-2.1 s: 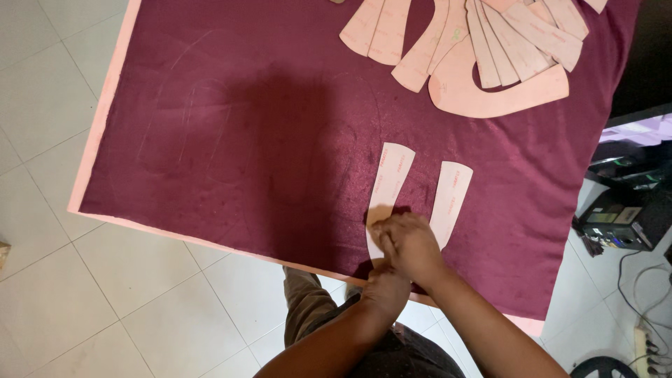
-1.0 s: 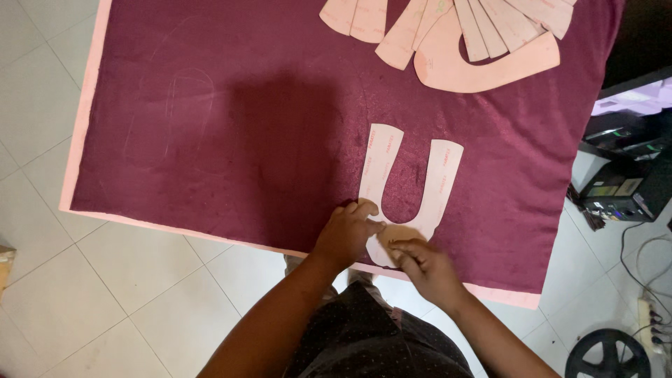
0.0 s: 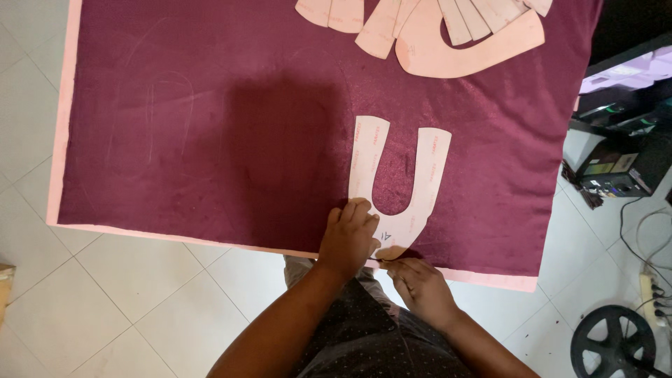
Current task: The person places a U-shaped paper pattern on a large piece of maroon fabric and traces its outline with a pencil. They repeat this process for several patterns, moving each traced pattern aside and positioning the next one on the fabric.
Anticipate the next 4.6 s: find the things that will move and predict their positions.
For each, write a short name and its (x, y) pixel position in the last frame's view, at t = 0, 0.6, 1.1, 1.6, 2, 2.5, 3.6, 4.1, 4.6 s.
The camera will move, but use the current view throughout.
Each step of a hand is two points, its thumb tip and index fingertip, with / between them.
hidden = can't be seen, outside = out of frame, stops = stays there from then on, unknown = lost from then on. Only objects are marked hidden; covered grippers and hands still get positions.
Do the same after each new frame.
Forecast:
U-shaped pink paper pattern marked 41: (391, 226) (391, 226) (391, 226) (391, 226) (391, 226) (391, 226) (365, 216) (311, 170) (372, 205)
thin gold tracing pencil: (385, 262) (418, 236) (412, 251) hidden hidden hidden (423, 222) (473, 228) (484, 225)
left hand: (376, 244)/(375, 218) (380, 238)/(388, 223) (383, 236)/(400, 215) (383, 234)/(400, 215) (378, 241)/(399, 217) (380, 237)/(400, 216) (350, 202)/(339, 190) (287, 206)/(291, 195) (348, 227)/(353, 221)
right hand: (397, 275)/(390, 265) (422, 246)/(422, 244) (417, 252)/(418, 247) (442, 180)/(443, 178) (437, 184)/(438, 182) (443, 166)/(443, 162) (416, 218)/(399, 219) (464, 227)/(448, 222) (471, 214)/(450, 235)

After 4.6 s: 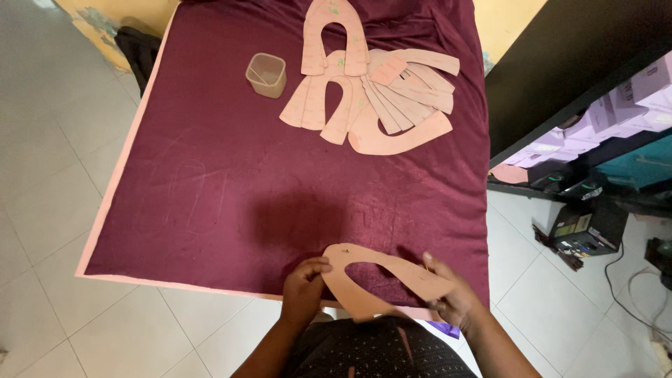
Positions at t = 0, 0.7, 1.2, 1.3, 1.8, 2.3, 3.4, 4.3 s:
U-shaped pink paper pattern marked 41: (349, 257) (413, 201) (401, 191) (401, 191) (401, 191) (401, 191) (401, 191) (407, 203)
thin gold tracing pencil: (443, 267) (455, 261) (396, 245) (391, 244) (374, 258) (379, 262) (404, 267) (428, 285)
left hand: (326, 273)/(331, 269) (308, 271)/(311, 263) (369, 244)/(380, 241) (372, 238)/(381, 236) (368, 239)/(371, 238) (364, 246)/(361, 240) (362, 266)/(365, 264) (354, 149)/(359, 163)
right hand: (426, 255)/(414, 276) (436, 253)/(441, 255) (405, 251)/(397, 242) (405, 257)/(399, 245) (380, 272)/(374, 270) (390, 274)/(384, 270) (394, 271)/(384, 266) (438, 289)/(428, 278)

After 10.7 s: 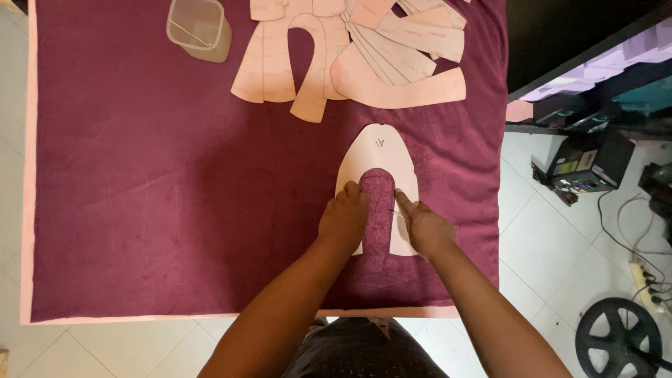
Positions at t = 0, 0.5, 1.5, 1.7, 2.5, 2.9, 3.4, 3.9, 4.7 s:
thin gold tracing pencil: (398, 213) (402, 212) (412, 142) (401, 130) (354, 171) (350, 170) (368, 144) (368, 142) (391, 130)
left hand: (353, 213)/(357, 195) (360, 209)/(377, 168) (367, 214)/(393, 174) (367, 223)/(393, 176) (367, 231)/(386, 189) (358, 228)/(383, 188) (355, 223)/(386, 182) (366, 217)/(397, 178) (363, 219)/(396, 176)
right hand: (408, 214)/(397, 190) (406, 212)/(406, 181) (407, 145)/(404, 124) (398, 129)/(396, 114) (355, 164)/(356, 161) (355, 167)/(353, 167) (370, 147)/(367, 149) (372, 139)/(372, 139) (389, 132)/(388, 132)

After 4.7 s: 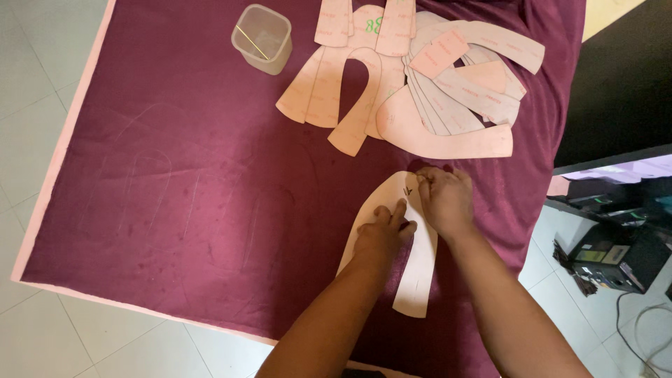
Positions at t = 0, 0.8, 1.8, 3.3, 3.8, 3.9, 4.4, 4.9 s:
thin gold tracing pencil: (422, 175) (427, 179) (430, 182) (430, 185) (430, 188) (435, 207) (439, 235) (436, 258)
left hand: (372, 256)/(416, 221) (372, 257)/(415, 221) (408, 216)/(417, 194) (403, 220)/(412, 198) (404, 223)/(413, 194) (404, 231)/(411, 196) (412, 240)/(411, 189) (412, 250)/(409, 189)
right hand: (420, 176)/(419, 175) (428, 183)/(426, 179) (435, 182)/(433, 178) (430, 189)/(428, 186) (434, 187)/(431, 184) (437, 210)/(433, 204) (440, 243)/(436, 235) (436, 263)/(433, 257)

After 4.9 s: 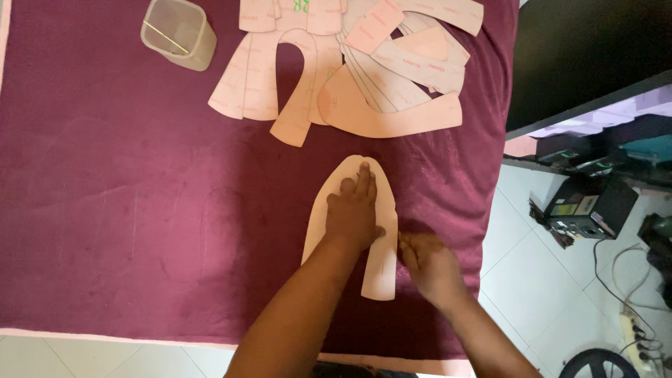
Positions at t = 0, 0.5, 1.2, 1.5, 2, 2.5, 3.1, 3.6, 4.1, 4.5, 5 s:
thin gold tracing pencil: (403, 240) (401, 224) (403, 193) (402, 283) (400, 296) (400, 294) (390, 298) (374, 295) (380, 297) (375, 296) (391, 298)
left hand: (379, 235)/(369, 174) (377, 240)/(376, 195) (382, 243)/(379, 196) (381, 247)/(378, 202) (377, 261)/(378, 199) (376, 268)/(377, 198) (377, 268)/(377, 196) (378, 270)/(378, 197) (377, 271)/(377, 197) (370, 278)/(375, 198) (371, 276)/(375, 197)
right hand: (403, 246)/(401, 240) (400, 230)/(399, 224) (401, 199)/(400, 199) (401, 291)/(399, 290) (401, 306)/(397, 294) (403, 300)/(402, 291) (391, 303)/(391, 293) (380, 306)/(377, 295) (382, 305)/(381, 295) (378, 306)/(376, 297) (398, 306)/(396, 298)

